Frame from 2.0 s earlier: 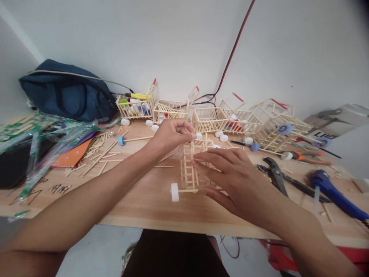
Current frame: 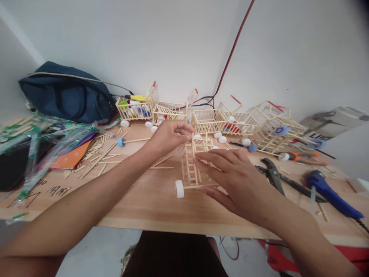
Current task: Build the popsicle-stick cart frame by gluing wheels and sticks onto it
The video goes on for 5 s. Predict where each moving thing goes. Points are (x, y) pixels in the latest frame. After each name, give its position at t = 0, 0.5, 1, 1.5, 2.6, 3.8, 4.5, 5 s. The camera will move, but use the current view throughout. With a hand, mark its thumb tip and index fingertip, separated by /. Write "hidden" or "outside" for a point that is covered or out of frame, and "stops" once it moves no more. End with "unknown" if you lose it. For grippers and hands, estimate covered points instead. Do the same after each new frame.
wooden stick cart frame with white wheels: (197, 163) (198, 163) (198, 163) (198, 163) (206, 165) (194, 163) stops
right hand: (201, 183)/(194, 164) (202, 182)/(194, 164) (202, 182)/(194, 163) (202, 184)/(194, 163) (231, 145)/(223, 135) (209, 132)/(203, 125) (201, 134)/(201, 136) (202, 134)/(203, 138)

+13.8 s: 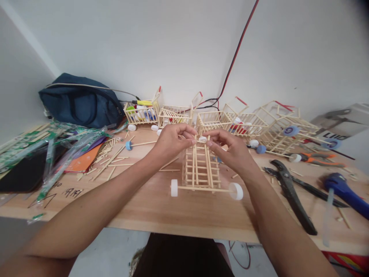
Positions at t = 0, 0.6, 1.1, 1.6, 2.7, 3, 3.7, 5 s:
stick axle with blue and red caps: (148, 143) (148, 143) (148, 143) (148, 143) (148, 143) (148, 143) (146, 145) (205, 136)
left hand: (197, 142)/(196, 136) (197, 142)/(197, 136) (197, 143)/(197, 136) (197, 142)/(197, 132) (171, 169)/(175, 161) (156, 167)/(160, 169) (133, 145)/(136, 146) (189, 136)/(193, 136)
right hand: (209, 142)/(204, 137) (208, 142)/(204, 137) (208, 142)/(204, 137) (209, 142)/(203, 136) (217, 140)/(209, 139) (215, 142)/(209, 143) (216, 143)/(216, 152) (218, 139)/(215, 136)

